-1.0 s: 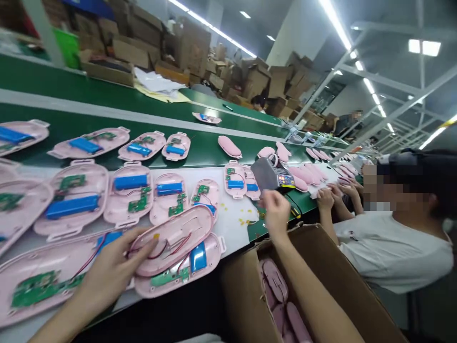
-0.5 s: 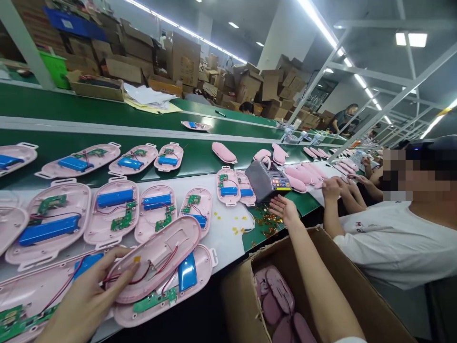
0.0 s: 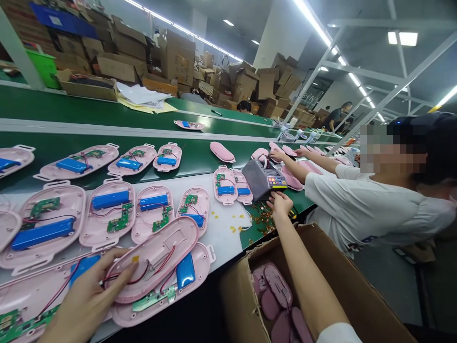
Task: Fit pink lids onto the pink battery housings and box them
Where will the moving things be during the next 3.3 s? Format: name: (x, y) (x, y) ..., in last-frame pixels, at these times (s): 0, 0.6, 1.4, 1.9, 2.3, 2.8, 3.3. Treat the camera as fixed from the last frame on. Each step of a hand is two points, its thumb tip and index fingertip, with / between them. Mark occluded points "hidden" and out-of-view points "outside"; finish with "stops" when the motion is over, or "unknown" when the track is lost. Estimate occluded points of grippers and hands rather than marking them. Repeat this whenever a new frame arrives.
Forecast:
pink lid with red wires: (153, 258) (153, 261) (153, 260) (138, 273) (135, 276) (143, 271) (150, 266)
left hand: (134, 263)/(132, 256) (136, 265)/(133, 258) (135, 263)/(133, 261) (126, 278)/(122, 275) (119, 283)/(123, 275) (119, 282)/(124, 273) (123, 304)/(129, 274)
right hand: (272, 192)/(276, 193) (260, 214)/(263, 216) (274, 199)/(282, 199) (134, 310)/(83, 307) (140, 300)/(101, 291) (130, 307)/(122, 284) (130, 300)/(144, 279)

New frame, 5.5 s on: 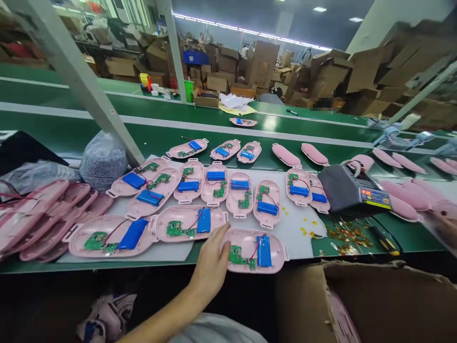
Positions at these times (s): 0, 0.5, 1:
left hand: (227, 242)/(230, 225) (241, 235)/(235, 213) (244, 227)/(243, 224)

